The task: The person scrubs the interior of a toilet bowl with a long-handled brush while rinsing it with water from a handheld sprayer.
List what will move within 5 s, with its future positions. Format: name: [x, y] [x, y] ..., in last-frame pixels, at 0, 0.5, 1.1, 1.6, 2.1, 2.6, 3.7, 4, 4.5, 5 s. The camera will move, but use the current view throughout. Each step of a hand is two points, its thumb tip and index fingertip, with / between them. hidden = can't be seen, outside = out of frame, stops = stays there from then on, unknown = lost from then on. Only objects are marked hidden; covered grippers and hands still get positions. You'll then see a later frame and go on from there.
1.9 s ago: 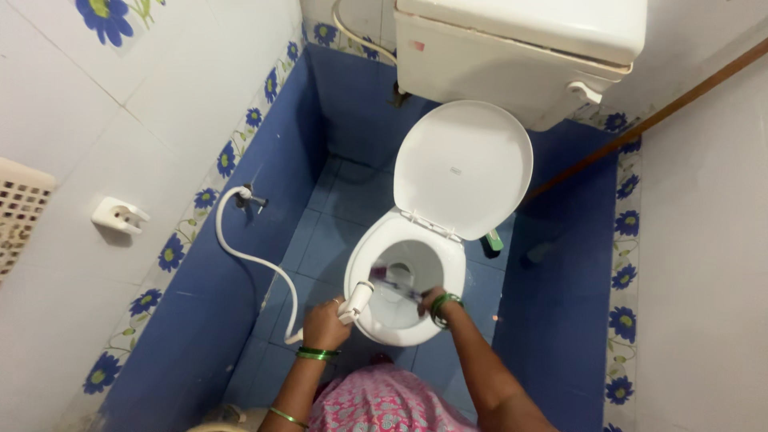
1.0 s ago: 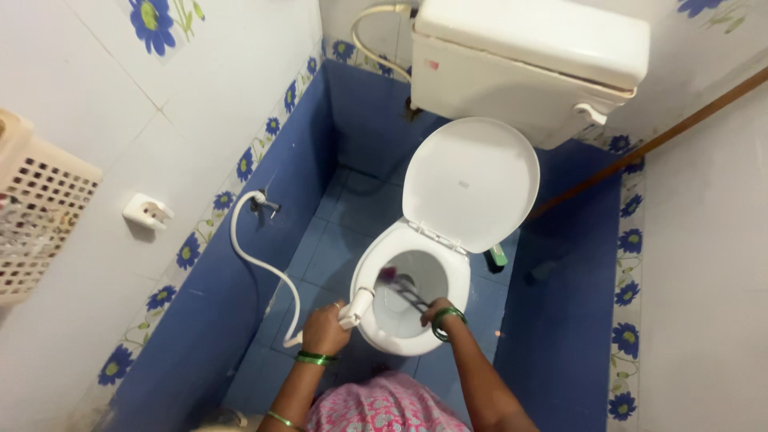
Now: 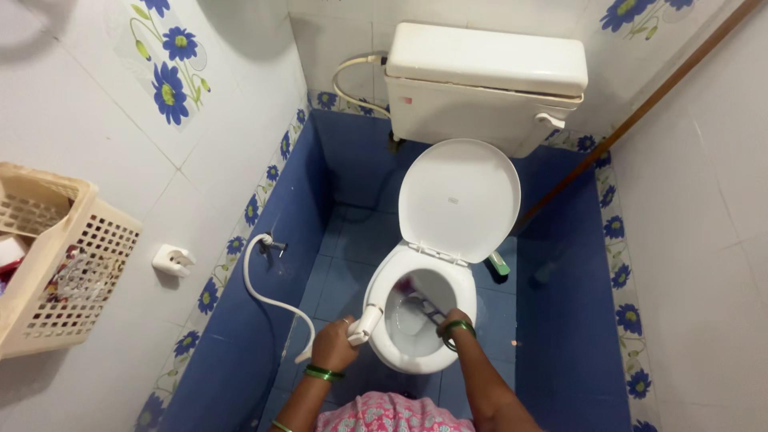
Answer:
purple long-handled toilet brush: [424, 305] [426, 305] [446, 309] [445, 305] [446, 306] [446, 305] [435, 325] [426, 298] stops
white handheld sprayer with hose: [365, 324] [371, 289] [372, 296] [380, 310] [379, 316] [382, 311] [376, 282] [378, 292] [380, 306] [382, 313]
left hand: [356, 336]/[354, 324] [373, 307]/[358, 288] [374, 313]/[362, 299] [381, 328]/[368, 308] [379, 334]/[368, 314] [381, 326]/[370, 309] [388, 291]/[369, 278] [386, 302]/[369, 288] [385, 318]/[372, 305] [385, 325]/[374, 313]
right hand: [437, 336]/[447, 332] [434, 338]/[444, 335] [440, 336]/[450, 334] [444, 328]/[454, 330] [447, 340]/[455, 329] [447, 328]/[453, 321] [448, 338]/[449, 330] [437, 322]/[439, 306] [431, 328]/[436, 307] [435, 320]/[442, 303]

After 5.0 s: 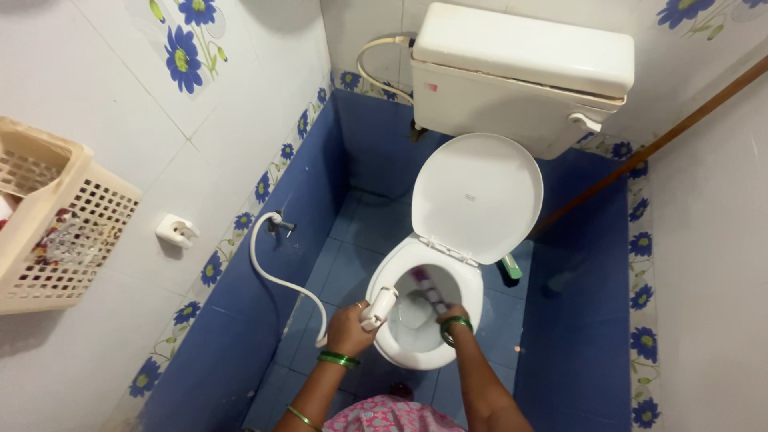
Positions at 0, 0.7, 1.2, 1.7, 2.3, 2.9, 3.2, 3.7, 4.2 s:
purple long-handled toilet brush: [432, 294] [440, 327] [434, 335] [442, 341] [435, 339] [416, 336] [410, 330] [420, 301] [438, 309]
white handheld sprayer with hose: [378, 308] [365, 307] [365, 310] [372, 313] [372, 319] [362, 326] [364, 328] [362, 334] [366, 334]
left hand: [380, 321]/[371, 307] [371, 319]/[355, 305] [370, 320]/[353, 305] [378, 323]/[363, 313] [376, 329]/[368, 313] [357, 338]/[353, 324] [358, 340]/[353, 322] [356, 346]/[353, 327] [359, 347]/[356, 326]
right hand: [434, 319]/[443, 302] [456, 352]/[456, 342] [453, 361]/[449, 348] [451, 373]/[452, 363] [451, 373]/[448, 363] [438, 360]/[436, 354] [425, 353]/[421, 341] [413, 323]/[425, 314] [448, 333]/[450, 331]

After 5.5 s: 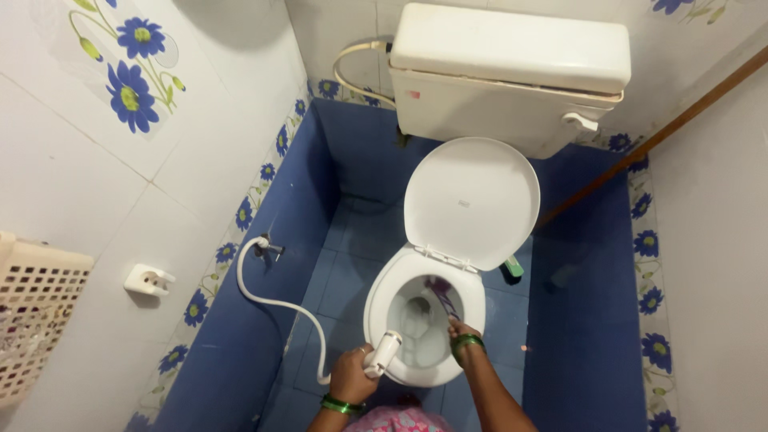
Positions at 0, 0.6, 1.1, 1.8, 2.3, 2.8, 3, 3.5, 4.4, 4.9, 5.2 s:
purple long-handled toilet brush: [446, 304] [422, 324] [446, 313] [415, 324] [432, 314] [430, 322] [454, 339] [455, 325] [444, 358] [411, 363] [449, 352]
white handheld sprayer with hose: [383, 354] [383, 348] [364, 368] [374, 364] [385, 363] [381, 365] [375, 364] [370, 364] [370, 373] stops
left hand: [377, 365]/[375, 351] [379, 364]/[373, 354] [359, 381]/[354, 365] [368, 379]/[365, 363] [377, 378]/[374, 363] [374, 378]/[371, 363] [370, 378]/[366, 365] [367, 378]/[364, 364] [366, 385]/[364, 369] [362, 387]/[356, 365] [362, 390]/[355, 368]
right hand: [433, 314]/[433, 316] [431, 350]/[436, 345] [451, 330]/[450, 335] [428, 337]/[430, 342] [461, 338]/[458, 335] [441, 337]/[445, 341] [464, 367]/[467, 362] [470, 334]/[468, 346] [438, 377]/[450, 371] [422, 407]/[431, 399] [446, 403]/[454, 390]

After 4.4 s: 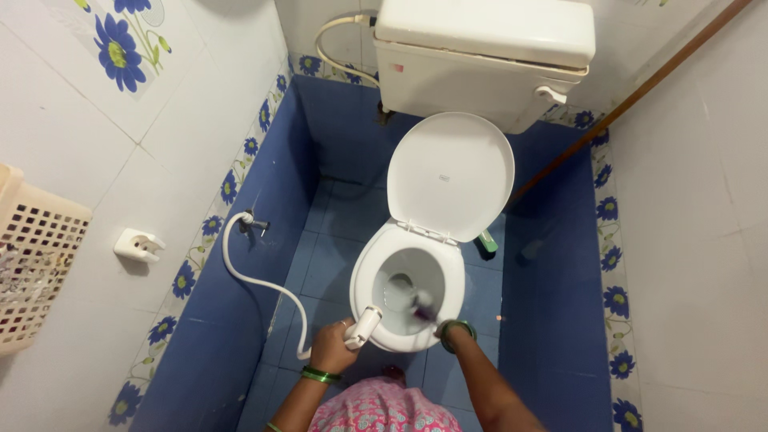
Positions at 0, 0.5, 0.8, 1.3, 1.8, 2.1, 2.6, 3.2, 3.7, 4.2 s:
purple long-handled toilet brush: [430, 317] [399, 324] [434, 312] [423, 327] [429, 287] [406, 290] [425, 282] [431, 285] [406, 292] [404, 292]
right hand: [424, 334]/[436, 328] [411, 362]/[418, 356] [432, 357]/[440, 346] [433, 356]/[438, 345] [418, 306]/[424, 309] [424, 316]/[422, 306] [418, 306]/[423, 309] [425, 307]/[430, 311] [428, 310]/[430, 306] [425, 317]/[426, 311]

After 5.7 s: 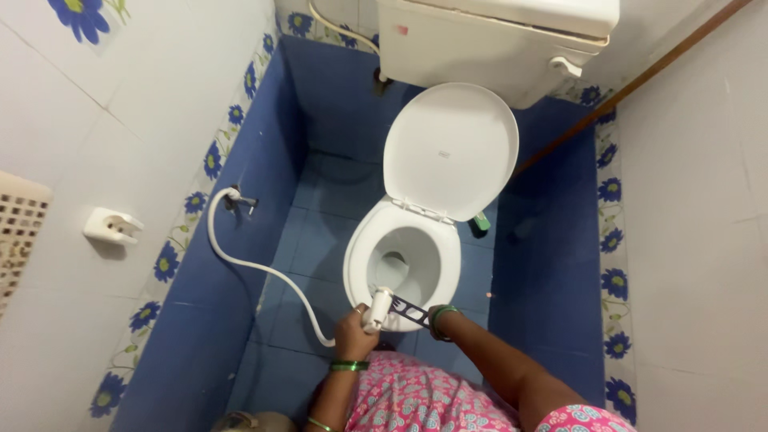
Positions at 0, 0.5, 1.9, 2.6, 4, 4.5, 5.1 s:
purple long-handled toilet brush: [409, 311] [410, 312] [437, 280] [423, 312] [435, 297] [416, 310] [427, 301]
white handheld sprayer with hose: [378, 308] [380, 311] [386, 297] [379, 283] [391, 270] [392, 274] [382, 304]
left hand: [377, 321]/[369, 306] [378, 323]/[371, 312] [386, 307]/[377, 298] [379, 294]/[369, 282] [383, 282]/[378, 269] [385, 288]/[379, 280] [372, 318]/[369, 304]
right hand: [443, 337]/[444, 332] [446, 330]/[447, 324] [458, 317]/[459, 306] [435, 325]/[432, 318] [451, 322]/[459, 312] [447, 329]/[442, 323] [438, 342]/[440, 334]

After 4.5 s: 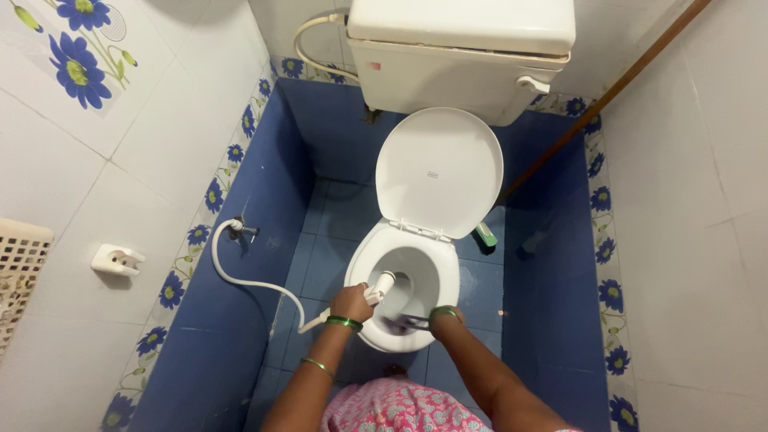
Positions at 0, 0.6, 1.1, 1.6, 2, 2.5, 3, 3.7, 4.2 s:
purple long-handled toilet brush: [412, 323] [421, 313] [415, 323] [407, 325] [399, 329] [405, 333] [420, 291] [426, 293] [393, 319]
white handheld sprayer with hose: [379, 288] [372, 319] [361, 334] [375, 324] [377, 322] [367, 326] [361, 330] [371, 323] [360, 324]
left hand: [373, 302]/[367, 295] [362, 333]/[360, 320] [350, 350]/[351, 335] [367, 336]/[365, 324] [373, 335]/[366, 325] [363, 338]/[356, 328] [355, 345]/[350, 335] [367, 338]/[358, 325] [354, 338]/[348, 327]
right hand: [442, 340]/[438, 335] [434, 354]/[436, 346] [429, 350]/[431, 340] [419, 344]/[423, 339] [417, 351]/[420, 341] [416, 352]/[421, 342] [413, 303]/[417, 308] [422, 304]/[426, 305] [414, 347]/[420, 336]

